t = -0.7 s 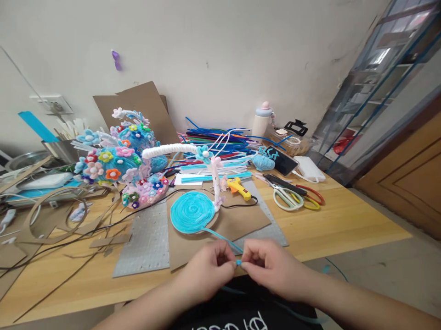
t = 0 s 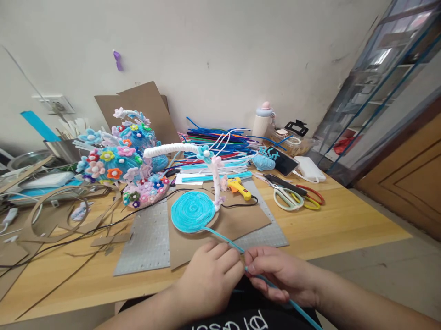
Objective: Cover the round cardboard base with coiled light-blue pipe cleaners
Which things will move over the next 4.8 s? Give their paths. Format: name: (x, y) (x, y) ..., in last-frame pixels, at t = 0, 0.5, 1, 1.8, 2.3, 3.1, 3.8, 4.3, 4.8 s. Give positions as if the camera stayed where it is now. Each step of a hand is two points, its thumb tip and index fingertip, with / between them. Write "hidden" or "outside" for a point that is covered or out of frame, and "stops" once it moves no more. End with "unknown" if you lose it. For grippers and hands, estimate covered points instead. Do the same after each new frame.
long light-blue pipe cleaner: (256, 273) (247, 255) (247, 255) (256, 273) (252, 273) (255, 271) (298, 277) (260, 270) (260, 270)
left hand: (236, 271)/(240, 274) (244, 274)/(239, 283) (244, 271)/(241, 282) (244, 271)/(245, 279) (256, 275)/(244, 278) (249, 273)/(248, 279) (199, 228)/(203, 226) (193, 234)/(200, 215) (191, 236)/(200, 216)
right hand: (249, 272)/(251, 271) (253, 285)/(261, 283) (249, 277)/(248, 275) (250, 270)/(253, 273) (261, 284)/(267, 298) (252, 270)/(257, 278) unknown

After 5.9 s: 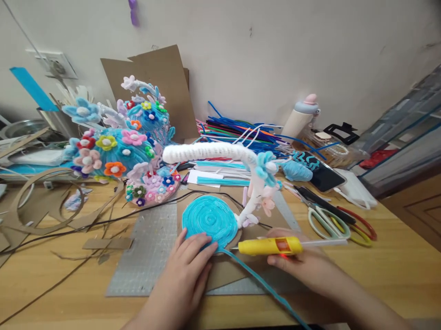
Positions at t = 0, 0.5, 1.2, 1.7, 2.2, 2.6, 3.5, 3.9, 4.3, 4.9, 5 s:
round cardboard base with blue coil and white flowered arch: (211, 219) (210, 218) (210, 217) (210, 217) (211, 217) (212, 217) (212, 217) (212, 218) (215, 223) (217, 230) (215, 231)
long light-blue pipe cleaner: (272, 291) (272, 291) (272, 291) (272, 291) (272, 291) (272, 291) (272, 291) (272, 291) (270, 273) (249, 242) (245, 242)
yellow hot glue gun: (271, 247) (263, 247) (266, 246) (270, 242) (275, 239) (277, 235) (292, 212) (285, 213) stops
left hand: (204, 263)/(220, 247) (200, 264)/(222, 251) (200, 263)/(223, 250) (201, 263)/(223, 250) (201, 263)/(222, 250) (201, 263)/(222, 250) (203, 262)/(223, 250) (205, 263)/(220, 247) (222, 260)/(226, 219) (216, 268)/(231, 234) (212, 271)/(230, 237)
right hand: (264, 256)/(268, 253) (258, 255)/(264, 258) (259, 250)/(265, 256) (266, 247)/(266, 248) (268, 243)/(268, 241) (271, 239)/(269, 236) (284, 214)/(281, 219) (279, 246)/(271, 237) (276, 286)/(265, 277) (264, 255)/(264, 258) (260, 254)/(261, 256)

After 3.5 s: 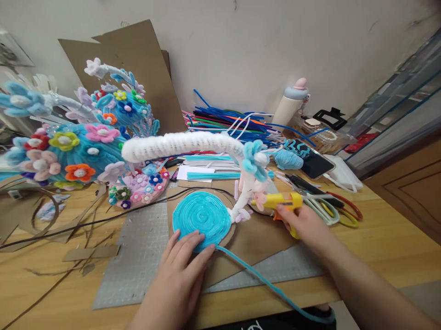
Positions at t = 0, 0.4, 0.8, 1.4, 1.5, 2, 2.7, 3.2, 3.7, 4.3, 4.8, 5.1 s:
round cardboard base with blue coil and white flowered arch: (203, 216) (203, 217) (205, 218) (207, 223) (205, 224) (200, 226) stops
long light-blue pipe cleaner: (274, 289) (274, 289) (271, 273) (249, 248) (245, 248) (237, 242) (246, 248) (249, 245) (250, 250) (248, 246) (248, 246) (249, 243)
left hand: (197, 263)/(216, 248) (198, 264)/(213, 245) (216, 258)/(218, 217) (210, 268)/(224, 231) (206, 271)/(223, 235) (217, 263)/(223, 241) (215, 258)/(223, 239) stops
right hand: (276, 206)/(274, 210) (273, 239)/(265, 230) (271, 279)/(260, 270) (258, 250)/(258, 252) (254, 248)/(255, 251) (247, 241)/(247, 243) (245, 249)/(244, 253) (240, 244)/(238, 244) (239, 246)/(236, 248) (238, 244)/(232, 243) (237, 246)/(232, 246) (238, 240)/(233, 241)

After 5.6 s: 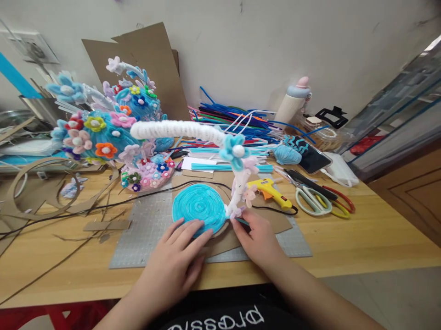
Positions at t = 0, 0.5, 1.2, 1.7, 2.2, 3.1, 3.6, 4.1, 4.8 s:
long light-blue pipe cleaner: (243, 223) (244, 222) (244, 223) (243, 223) (242, 223) (276, 253) (308, 283) (370, 183) (316, 192)
left hand: (197, 252)/(215, 232) (202, 255)/(216, 236) (205, 256)/(217, 235) (213, 257)/(221, 231) (225, 219)/(222, 218) (224, 218)/(222, 221) stops
right hand: (234, 219)/(230, 218) (234, 219)/(230, 219) (234, 218)/(229, 217) (233, 219)/(229, 218) (234, 220)/(229, 218) (259, 241)/(252, 239) unknown

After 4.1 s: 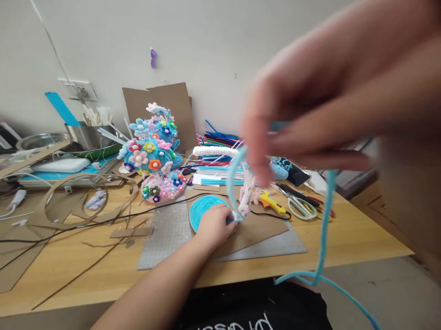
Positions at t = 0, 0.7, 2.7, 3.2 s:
round cardboard base with blue coil and white flowered arch: (209, 211) (210, 211) (224, 217) (221, 211)
long light-blue pipe cleaner: (331, 183) (301, 192) (300, 188) (279, 192)
left hand: (235, 221)/(233, 223) (234, 223)/(232, 223) (198, 227)/(211, 206) (218, 243)/(224, 233)

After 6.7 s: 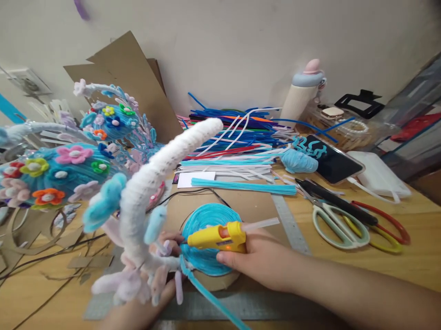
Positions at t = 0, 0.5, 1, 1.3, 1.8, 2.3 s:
right hand: (219, 258)/(208, 243) (220, 255)/(213, 252) (213, 257)/(208, 260) (212, 257)/(208, 257) (213, 257)/(214, 261) (215, 258)/(222, 262)

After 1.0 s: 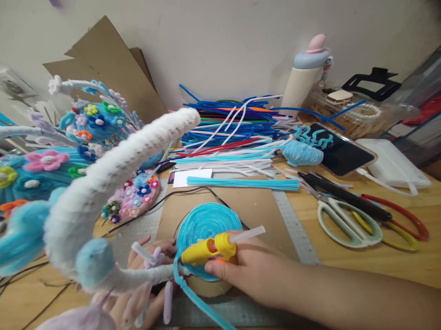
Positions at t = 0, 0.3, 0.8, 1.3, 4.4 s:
yellow hot glue gun: (212, 249) (211, 249) (212, 249) (214, 250) (222, 252)
right hand: (206, 266)/(203, 266) (205, 265)/(203, 263) (206, 265)/(210, 267) (208, 266)/(219, 267) (216, 268)/(219, 264)

